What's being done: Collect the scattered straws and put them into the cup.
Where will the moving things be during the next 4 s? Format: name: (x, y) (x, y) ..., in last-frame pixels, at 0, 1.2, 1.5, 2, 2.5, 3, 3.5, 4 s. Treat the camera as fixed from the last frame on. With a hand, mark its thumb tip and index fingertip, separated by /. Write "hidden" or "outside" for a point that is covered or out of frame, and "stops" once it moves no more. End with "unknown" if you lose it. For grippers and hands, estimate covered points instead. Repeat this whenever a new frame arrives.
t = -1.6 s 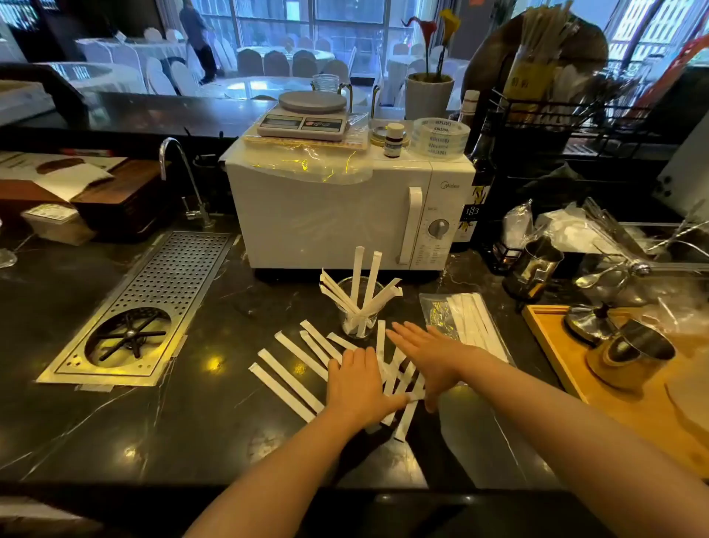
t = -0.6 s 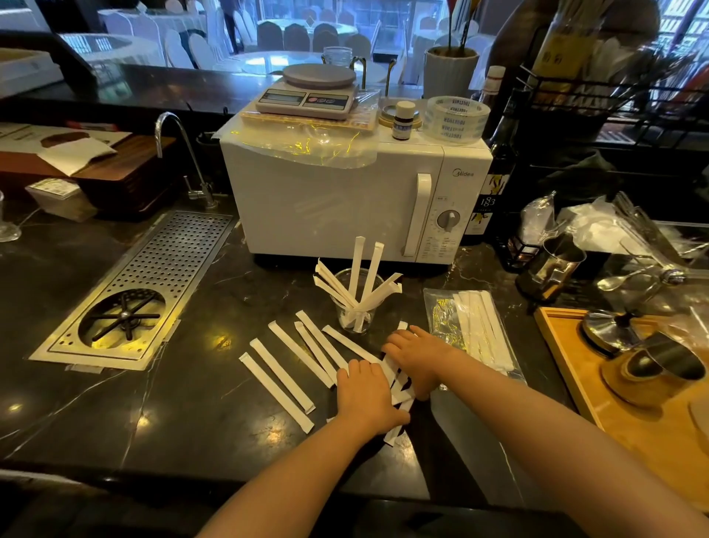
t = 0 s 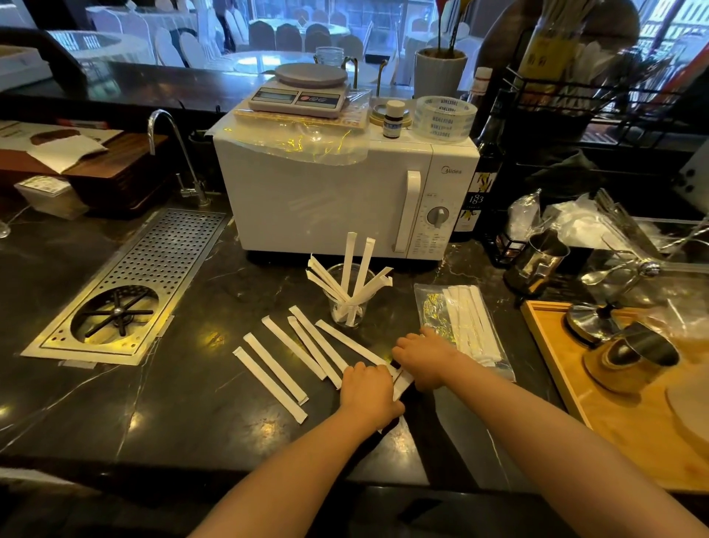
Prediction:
bunch of paper-wrapped straws: (399, 383) (396, 377) (382, 351) (370, 325) (360, 358) (351, 359) (255, 361) (224, 381)
left hand: (398, 397)/(378, 379) (400, 379)/(383, 375) (387, 358)/(395, 372) (386, 328)/(396, 328) (373, 357)/(386, 338) (364, 357)/(380, 362) (270, 336)/(277, 342) (232, 367)/(236, 368)
right hand: (413, 375)/(395, 351) (399, 363)/(400, 355) (385, 355)/(388, 340) (354, 286)/(363, 240) (354, 336)/(350, 325) (344, 337)/(345, 308) (352, 339)/(370, 319) (340, 349)/(365, 337)

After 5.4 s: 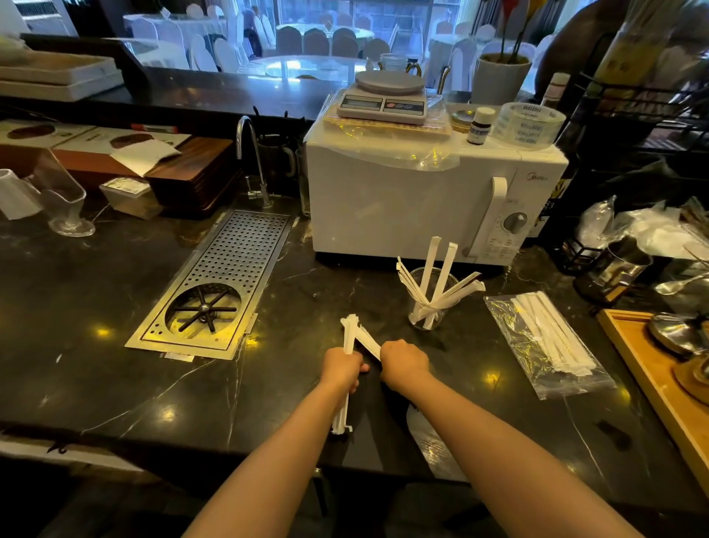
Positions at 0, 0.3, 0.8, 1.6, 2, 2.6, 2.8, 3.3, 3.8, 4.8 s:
bunch of paper-wrapped straws: (345, 374) (337, 369) (344, 324) (359, 328) (358, 326) (372, 320) (388, 290) (453, 229) (445, 259) (437, 277)
bunch of paper-wrapped straws: (384, 357) (386, 355) (375, 313) (367, 325) (363, 325) (375, 319) (394, 289) (460, 227) (451, 258) (441, 277)
left hand: (356, 361)/(362, 364) (352, 356)/(356, 360) (374, 296)/(373, 296) (383, 318)/(390, 316) (382, 329)/(387, 318) (395, 308)/(401, 315) (413, 273)/(419, 286) (483, 204)/(491, 211) (470, 235)/(473, 233) (439, 245)/(451, 235)
right hand: (387, 364)/(387, 354) (391, 366)/(392, 354) (369, 328)/(370, 319) (361, 349)/(358, 317) (355, 350)/(363, 316) (362, 338)/(371, 309) (378, 308)/(384, 282) (437, 241)/(433, 233) (428, 265)/(430, 245) (444, 259)/(434, 242)

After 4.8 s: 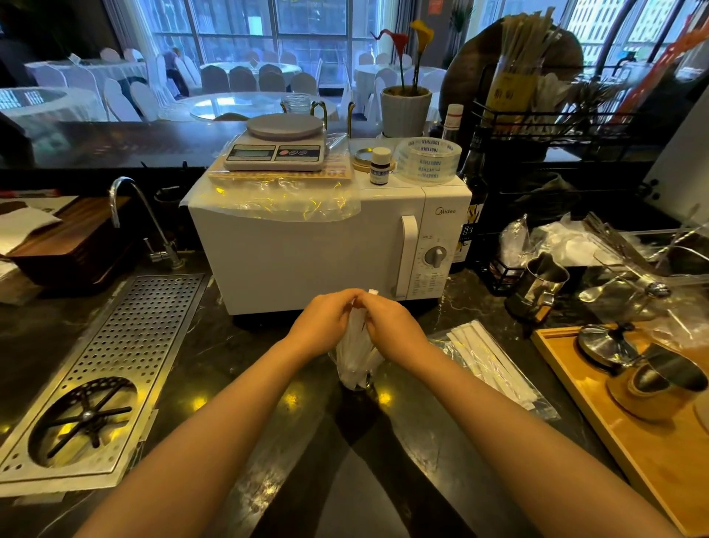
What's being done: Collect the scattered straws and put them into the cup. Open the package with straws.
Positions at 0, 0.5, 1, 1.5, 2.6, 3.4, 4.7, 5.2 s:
clear plastic zip bag: (490, 372) (490, 372) (490, 372) (490, 372) (476, 369) (482, 374) (322, 470) (297, 465)
bundle of white wrapped straws: (492, 364) (492, 364) (492, 364) (492, 364) (491, 361) (493, 369) (324, 472) (304, 466)
left hand: (352, 302)/(366, 286) (342, 313)/(344, 277) (338, 308)/(342, 271) (397, 289)/(390, 243) (520, 431)/(504, 383) (489, 416)/(488, 412) (323, 390)/(331, 417) (306, 376)/(322, 410)
right hand: (361, 315)/(350, 296) (360, 339)/(353, 297) (351, 338)/(356, 286) (392, 306)/(409, 258) (522, 396)/(546, 373) (526, 402)/(530, 403) (300, 402)/(313, 410) (274, 407)/(281, 407)

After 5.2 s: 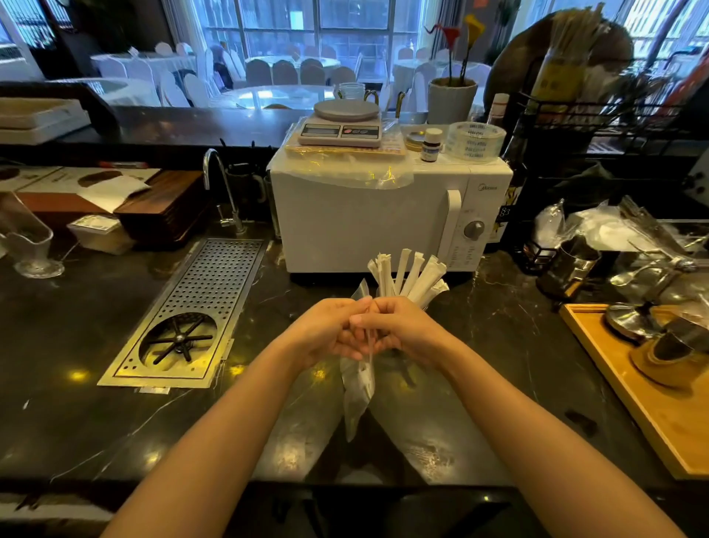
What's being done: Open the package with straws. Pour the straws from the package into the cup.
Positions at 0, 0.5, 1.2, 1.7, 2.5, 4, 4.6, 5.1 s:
clear plastic zip bag: (358, 372) (362, 371) (358, 371) (380, 358) (374, 349) (397, 372) (427, 301) (419, 218)
bundle of white wrapped straws: (362, 375) (366, 373) (362, 373) (380, 361) (379, 354) (378, 355) (417, 285) (417, 214)
left hand: (373, 296)/(385, 322) (378, 300)/(387, 321) (368, 304)/(377, 321) (369, 301)/(377, 319) (332, 308)/(329, 319) (422, 346)/(420, 324) (414, 294)/(413, 277) (412, 229)/(414, 204)
right hand: (347, 319)/(348, 325) (354, 318)/(350, 323) (360, 312)/(361, 330) (370, 305)/(366, 328) (405, 316)/(416, 325) (377, 310)/(374, 317) (421, 278)/(403, 276) (419, 213)/(407, 197)

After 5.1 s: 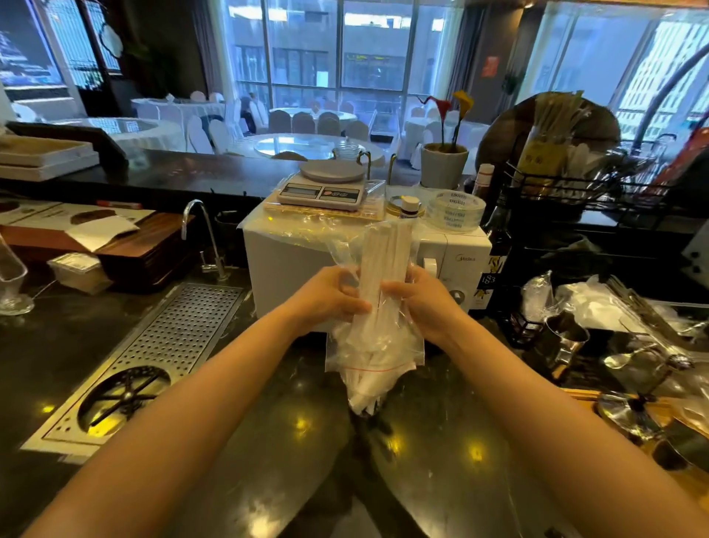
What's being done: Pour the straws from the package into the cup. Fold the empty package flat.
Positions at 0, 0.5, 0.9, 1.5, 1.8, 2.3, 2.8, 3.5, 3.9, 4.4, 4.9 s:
clear plastic zip bag: (374, 297) (373, 305) (374, 305) (376, 284) (370, 255) (333, 307) (294, 408) (245, 442) (255, 402) (291, 360) (336, 340)
bundle of white wrapped straws: (380, 288) (382, 306) (379, 354) stops
single paper-wrapped straw: hidden hidden (302, 475) (302, 475) (302, 475) (302, 475) (302, 475) (270, 503) (361, 419) (387, 337) hidden
left hand: (371, 305)/(378, 276) (367, 314)/(372, 285) (362, 318)/(371, 287) (360, 289)/(370, 275) (351, 247)/(361, 243) (306, 275)/(315, 285) (265, 385)/(270, 394) (219, 418)/(228, 426) (229, 382)/(238, 391) (271, 337)/(279, 348) (315, 313)/(323, 319)
right hand: (381, 287)/(373, 268) (380, 295)/(377, 273) (374, 302)/(375, 274) (383, 281)/(381, 258) (394, 251)/(389, 233) (372, 294)/(362, 284) (328, 386)/(321, 385) (320, 475)/(312, 468) (364, 425)/(355, 417) (380, 337)/(380, 328) (384, 323)/(391, 314)

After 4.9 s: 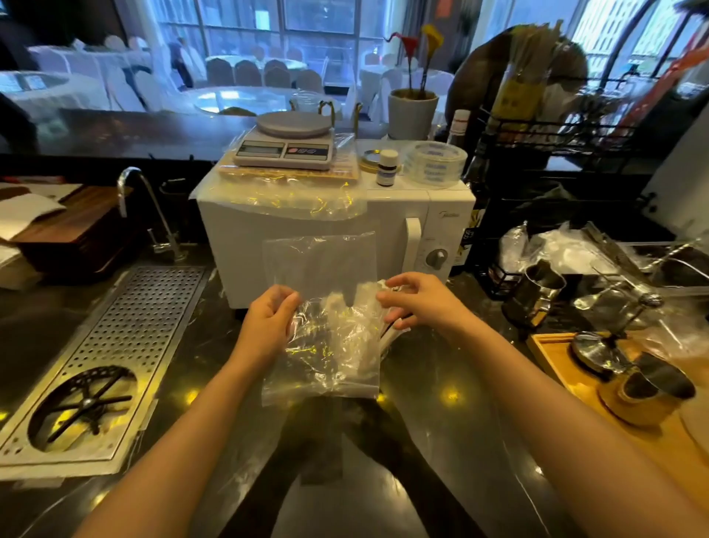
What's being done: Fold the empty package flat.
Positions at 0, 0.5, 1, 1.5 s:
clear plastic zip bag: (322, 317) (412, 275) (491, 289) (479, 359)
left hand: (296, 290)/(306, 295) (379, 245)/(385, 243) (454, 290)/(463, 306) (451, 358)/(444, 363)
right hand: (374, 293)/(379, 282) (453, 272)/(452, 290) (533, 297)/(532, 315) (513, 352)/(517, 361)

